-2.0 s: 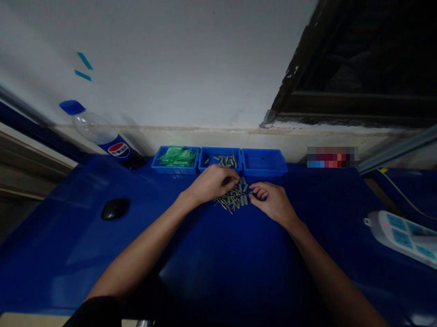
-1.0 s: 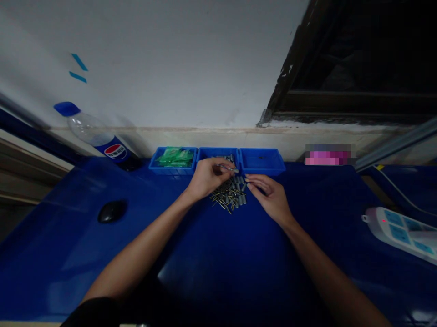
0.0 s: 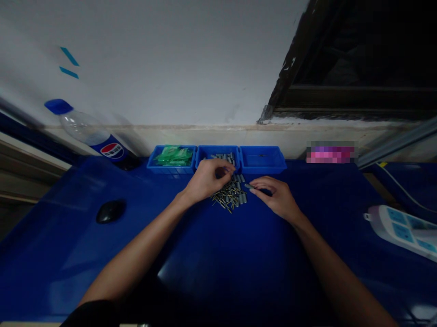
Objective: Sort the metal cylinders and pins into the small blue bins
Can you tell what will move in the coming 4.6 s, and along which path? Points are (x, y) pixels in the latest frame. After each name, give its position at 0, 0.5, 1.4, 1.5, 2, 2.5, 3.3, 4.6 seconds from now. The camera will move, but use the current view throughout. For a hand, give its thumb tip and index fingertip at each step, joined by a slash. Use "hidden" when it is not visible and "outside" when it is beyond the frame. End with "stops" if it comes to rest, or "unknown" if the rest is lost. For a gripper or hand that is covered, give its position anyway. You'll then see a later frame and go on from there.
small grey metal cylinder: hidden hidden (250, 185) (250, 184) (247, 183) (230, 162) hidden hidden
left hand: (232, 174)/(236, 173) (245, 189)/(248, 187) (230, 171)/(235, 170) (231, 173)/(236, 172) (244, 186)/(249, 182) (229, 167)/(231, 164) (231, 172)/(237, 171) (240, 178)/(240, 177)
right hand: (251, 190)/(249, 186) (247, 192)/(250, 183) (251, 187)/(246, 186) (250, 185)/(248, 183) (252, 183)/(262, 182) (247, 188)/(239, 181) (248, 189)/(244, 184) (248, 183)/(247, 178)

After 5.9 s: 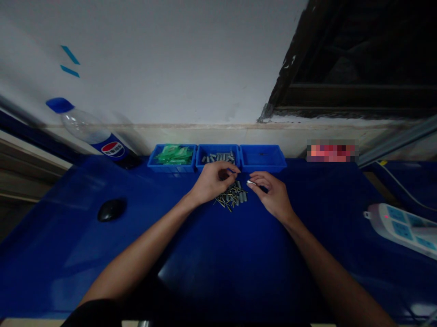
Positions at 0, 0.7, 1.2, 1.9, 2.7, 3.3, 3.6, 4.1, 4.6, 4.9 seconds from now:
small grey metal cylinder: (250, 183) (244, 179) (228, 164) hidden hidden hidden hidden hidden hidden hidden
small grey metal cylinder: hidden hidden hidden hidden hidden (248, 193) (248, 193) (248, 184) (245, 181) (229, 162)
left hand: (237, 176)/(241, 174) (243, 179)/(242, 177) (230, 165)/(232, 162) (234, 173)/(238, 172) (243, 184)/(245, 183) (234, 169)/(237, 168) (234, 170)/(238, 169) (235, 171)/(239, 170) (245, 182)/(247, 180) (229, 165)/(229, 160)
right hand: (248, 183)/(250, 179) (251, 179)/(247, 179) (245, 189)/(238, 183) (252, 183)/(249, 178) (246, 186)/(249, 181) (252, 199)/(246, 195) (253, 198)/(244, 191) (251, 188)/(251, 184) (249, 182)/(248, 181) (243, 194)/(239, 190)

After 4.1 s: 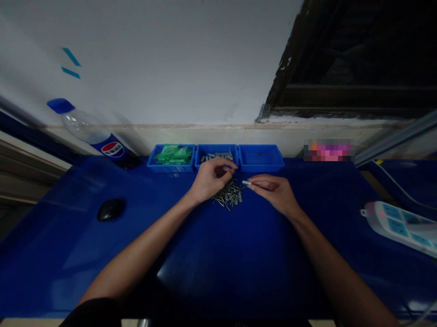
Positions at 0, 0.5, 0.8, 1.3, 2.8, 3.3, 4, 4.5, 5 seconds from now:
small grey metal cylinder: (247, 183) (244, 180) (228, 161) hidden hidden hidden hidden hidden hidden
small grey metal cylinder: hidden hidden hidden (242, 191) (230, 161) hidden hidden hidden hidden
left hand: (233, 170)/(238, 169) (243, 181)/(245, 179) (228, 165)/(228, 160) (231, 170)/(235, 168) (229, 164)/(230, 158) (233, 168)/(237, 166) (236, 183)/(241, 182) (237, 187)/(241, 181) (237, 179)/(239, 178)
right hand: (250, 187)/(249, 183) (248, 181)/(247, 180) (242, 193)/(238, 189) (245, 193)/(238, 193) (241, 193)/(232, 187) (242, 193)/(233, 192) (243, 184)/(244, 182) (243, 186)/(245, 182) (246, 182)/(248, 180)

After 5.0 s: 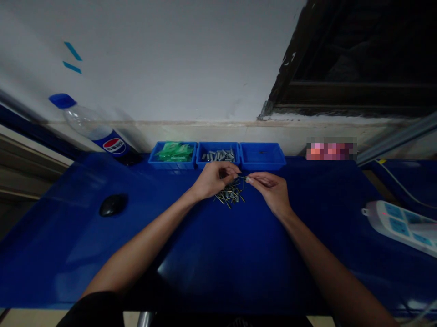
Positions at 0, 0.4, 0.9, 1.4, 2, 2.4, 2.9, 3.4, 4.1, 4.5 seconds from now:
pile of thin metal pins: (229, 193) (229, 193) (229, 193) (233, 193) (231, 191) (219, 191) stops
left hand: (238, 177)/(240, 175) (238, 175)/(241, 173) (228, 183)/(234, 182) (231, 185)/(235, 180) (228, 182)/(233, 179) (239, 180)/(239, 180) (235, 169)/(236, 167) (232, 177)/(238, 176) (233, 178)/(238, 178) (240, 184)/(245, 177)
right hand: (247, 180)/(249, 178) (247, 179)/(247, 177) (246, 179)/(244, 174) (243, 186)/(237, 180) (243, 186)/(239, 180) (243, 182)/(242, 174) (247, 179)/(245, 174) (238, 202)/(237, 195) (242, 190)/(240, 182) (243, 188)/(253, 178)

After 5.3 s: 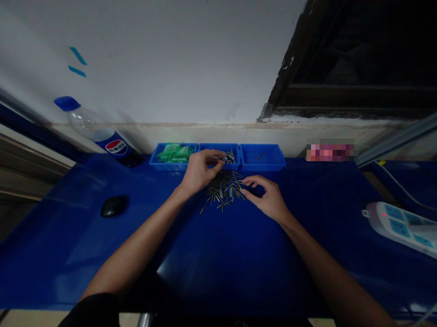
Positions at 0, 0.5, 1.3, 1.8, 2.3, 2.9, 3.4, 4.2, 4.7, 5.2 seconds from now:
small grey metal cylinder: (231, 193) (230, 191) (235, 189) (242, 180) (223, 155) hidden hidden hidden hidden hidden
small grey metal cylinder: hidden hidden hidden hidden hidden hidden (230, 191) (242, 181) (227, 160) hidden
left hand: (223, 162)/(226, 157) (229, 171)/(232, 172) (231, 174)/(234, 175) (239, 182)/(242, 179) (224, 159)/(224, 156) (227, 165)/(230, 163) (229, 166)/(232, 165) (241, 180)/(242, 179) (227, 163)/(230, 158) unknown
right hand: (242, 189)/(241, 184) (232, 195)/(229, 189) (236, 192)/(232, 191) (243, 184)/(249, 180) (233, 195)/(225, 191) (226, 197)/(223, 190) (233, 191)/(233, 194) (243, 182)/(247, 175) (243, 180)/(245, 176) (233, 207)/(237, 176)

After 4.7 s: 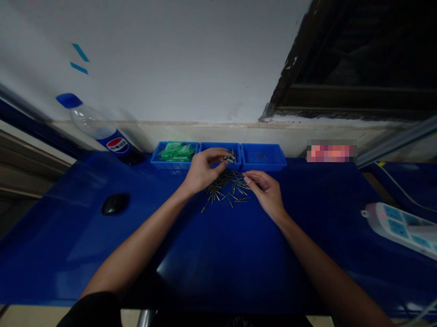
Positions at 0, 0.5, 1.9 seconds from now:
right hand: (244, 179)/(245, 175) (233, 206)/(237, 175) (241, 198)/(254, 210)

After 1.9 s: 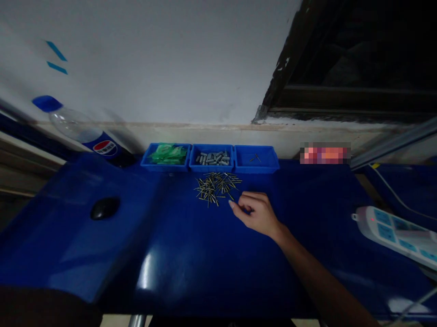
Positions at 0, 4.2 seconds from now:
right hand: (231, 203)/(244, 216) (242, 247)/(247, 259)

